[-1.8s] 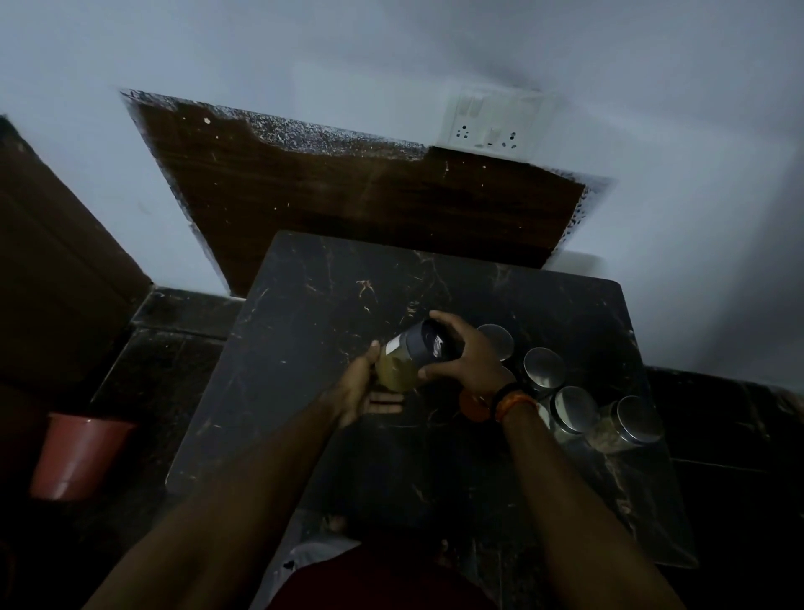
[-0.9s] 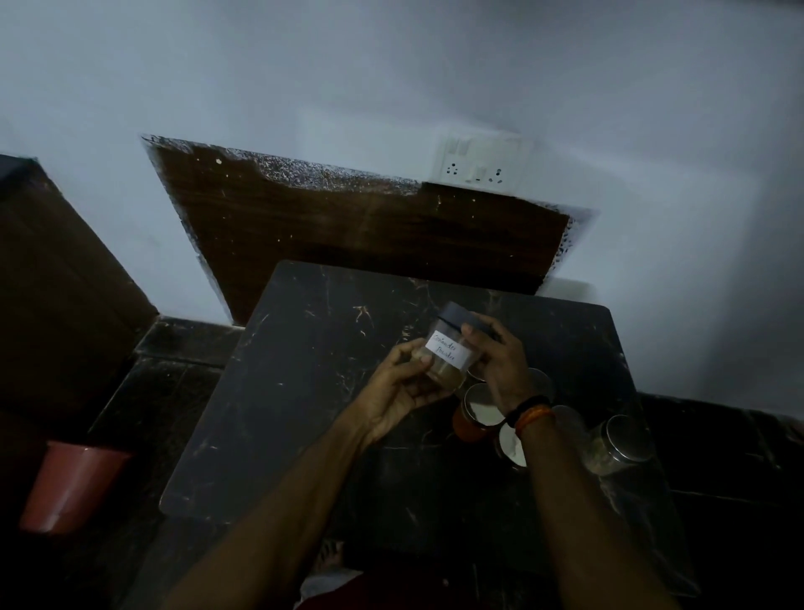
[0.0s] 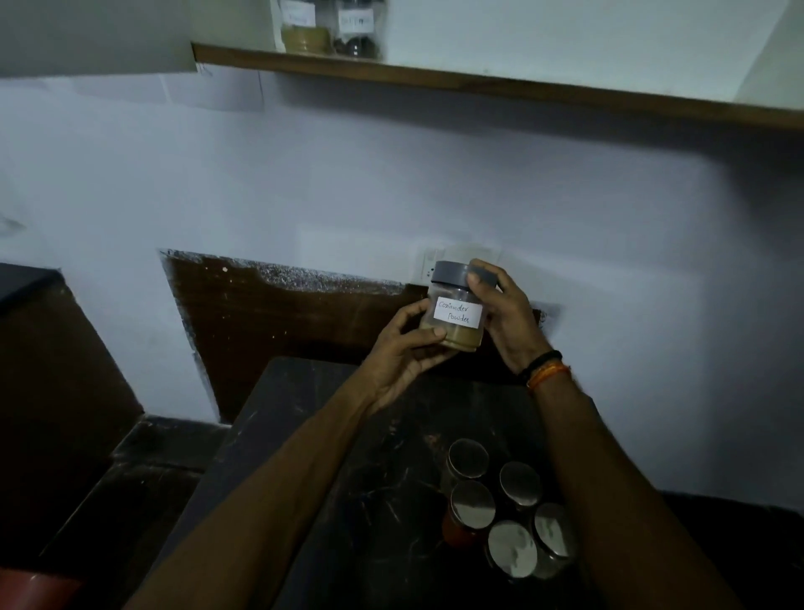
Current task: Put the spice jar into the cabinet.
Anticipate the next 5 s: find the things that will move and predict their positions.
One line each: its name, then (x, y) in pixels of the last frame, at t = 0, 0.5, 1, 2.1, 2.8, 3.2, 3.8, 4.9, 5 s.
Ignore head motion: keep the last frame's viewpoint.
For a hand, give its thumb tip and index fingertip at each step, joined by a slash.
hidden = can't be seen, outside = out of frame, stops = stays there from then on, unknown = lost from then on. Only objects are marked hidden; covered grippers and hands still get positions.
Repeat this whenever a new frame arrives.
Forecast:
grey-lidded coriander powder jar: (457, 307) (475, 181) (471, 91) (456, 6) (421, 31) (416, 31) (412, 31) (411, 23) (411, 23)
left hand: (443, 334)/(437, 306) (459, 210)/(449, 183) (451, 133)/(441, 98) (416, 91)/(414, 66) (416, 88)/(415, 63) (415, 88)/(415, 63) (416, 87)/(414, 66) (422, 100)/(425, 69) (425, 122)/(423, 69)
right hand: (470, 278)/(469, 266) (490, 144)/(492, 128) (475, 40)/(485, 29) outside (413, 3)/outside (408, 5)/outside (406, 6)/outside (457, 48)/(465, 28) (469, 69)/(472, 50)

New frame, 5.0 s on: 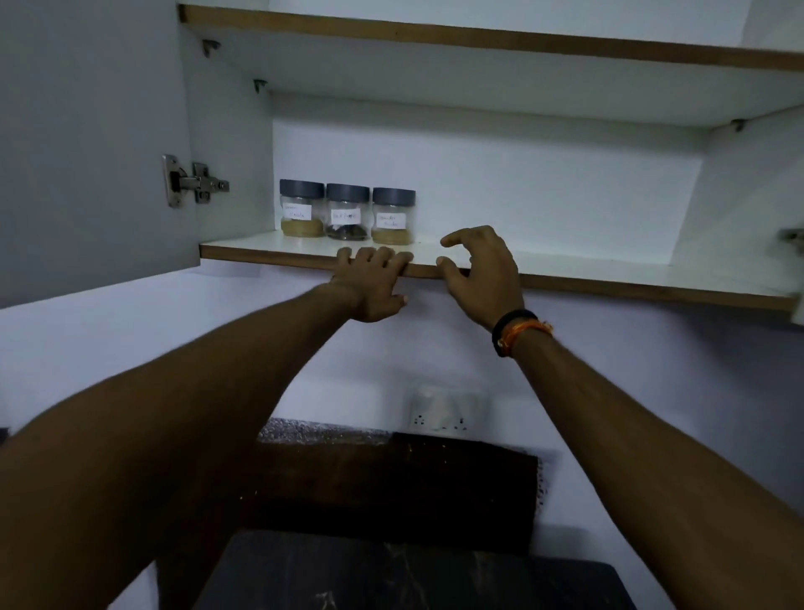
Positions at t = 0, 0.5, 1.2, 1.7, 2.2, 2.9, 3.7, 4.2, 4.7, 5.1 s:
steel-lidded red chilli powder jar: hidden outside outside outside outside outside outside (505, 580) (519, 392) (532, 265)
left hand: (407, 297)/(404, 254) (430, 439)/(445, 374) outside outside outside outside outside outside/(476, 552) (502, 427)/(481, 380) (511, 309)/(492, 271)
right hand: (445, 262)/(446, 247) (477, 437)/(471, 418) outside outside outside outside outside/(502, 604) (514, 518)/(500, 495) (531, 341)/(515, 334) (543, 210)/(523, 217)

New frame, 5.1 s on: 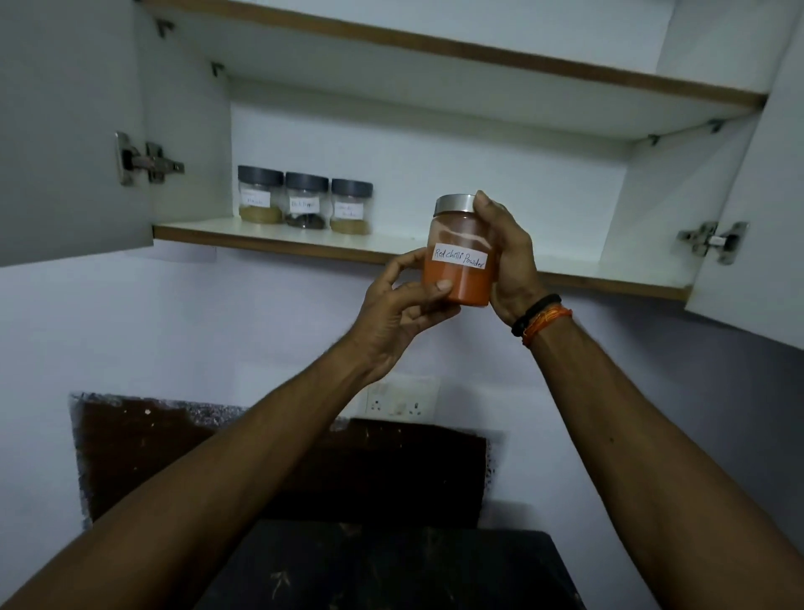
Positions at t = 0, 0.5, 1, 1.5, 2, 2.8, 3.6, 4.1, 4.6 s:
steel-lidded red chilli powder jar: (461, 252) (447, 193) (439, 208) (409, 216) (397, 214) stops
left hand: (446, 290)/(433, 258) (433, 226)/(423, 193) (414, 256)/(409, 247) (411, 258)/(407, 249) (411, 257)/(407, 248) (410, 256)/(405, 253) (413, 255)/(408, 255) (416, 359)/(424, 312) outside/(443, 566)
right hand: (473, 204)/(460, 211) (457, 149)/(453, 155) (445, 174)/(451, 185) (407, 188)/(418, 189) (396, 192)/(405, 186) (399, 190)/(410, 180) (449, 235)/(448, 237) (476, 386)/(473, 384) (481, 578)/(480, 590)

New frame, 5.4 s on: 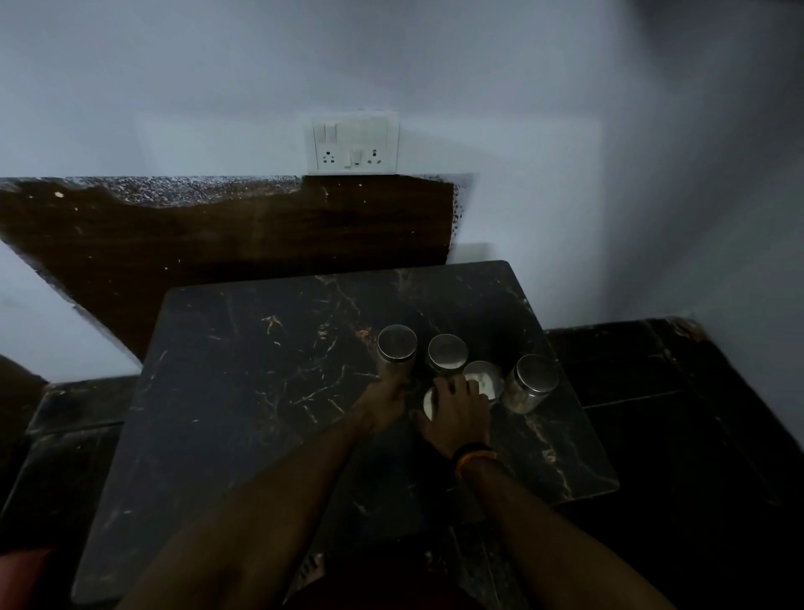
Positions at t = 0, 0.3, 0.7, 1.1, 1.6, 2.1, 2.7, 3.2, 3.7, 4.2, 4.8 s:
steel-lidded cloves jar: (436, 407) (435, 407) (423, 391) (395, 349) (387, 256) (370, 95) outside outside outside outside outside
left hand: (396, 403)/(406, 381) (394, 403)/(404, 386) (384, 396)/(394, 395) (365, 343)/(392, 349) (374, 284)/(380, 266) (380, 155)/(354, 118) outside outside outside outside outside
right hand: (414, 411)/(436, 383) (414, 420)/(432, 383) (412, 404)/(415, 365) (401, 359)/(397, 303) (413, 245)/(417, 208) (394, 54)/(399, 29) outside outside outside outside outside

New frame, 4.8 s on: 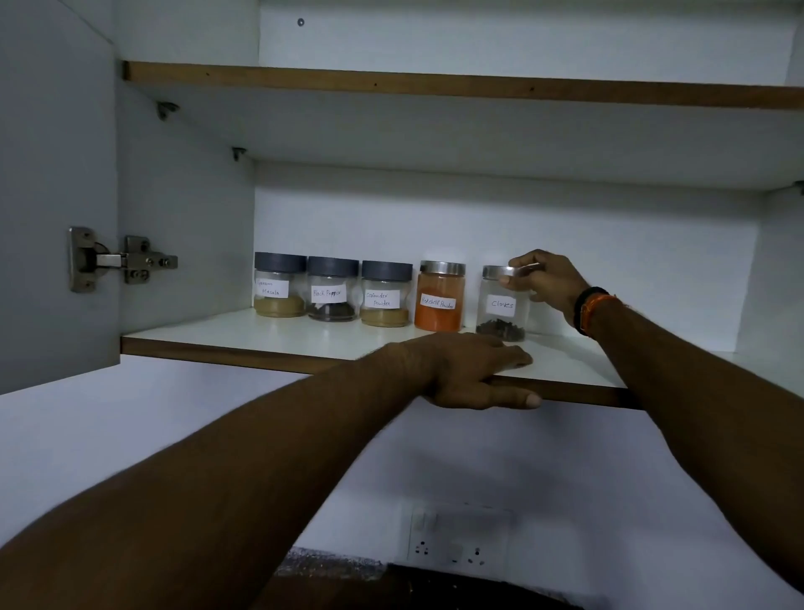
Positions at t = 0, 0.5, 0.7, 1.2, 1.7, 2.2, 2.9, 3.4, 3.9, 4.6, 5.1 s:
left hand: (528, 392)/(528, 351) (526, 387)/(525, 351) (526, 386)/(526, 352) (532, 388)/(535, 356) (533, 392)/(547, 362) (569, 530)/(589, 438) outside outside outside outside outside
right hand: (502, 281)/(508, 268) (495, 281)/(504, 270) (495, 281)/(504, 270) (511, 299)/(524, 277) (596, 368)/(591, 348) (684, 591)/(653, 545) outside outside outside outside outside

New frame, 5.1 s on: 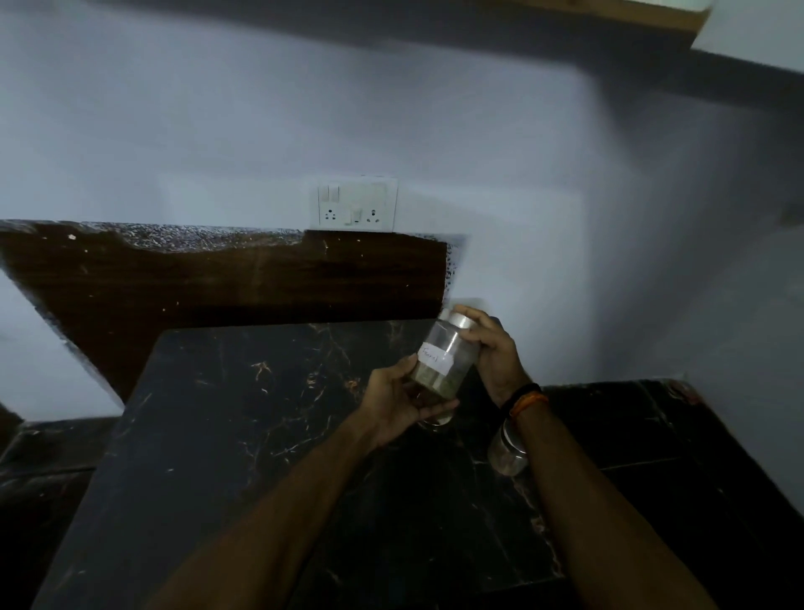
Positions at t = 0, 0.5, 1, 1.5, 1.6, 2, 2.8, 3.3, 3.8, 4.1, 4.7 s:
steel-lidded fennel jar: (445, 355) (442, 299) (458, 176) outside outside outside outside outside outside outside outside
left hand: (424, 361)/(438, 359) (427, 319)/(428, 298) (438, 205)/(438, 185) (463, 13)/outside outside outside outside outside outside outside outside
right hand: (462, 332)/(455, 311) (461, 279)/(455, 263) (479, 147)/(470, 125) outside outside outside outside outside outside outside outside

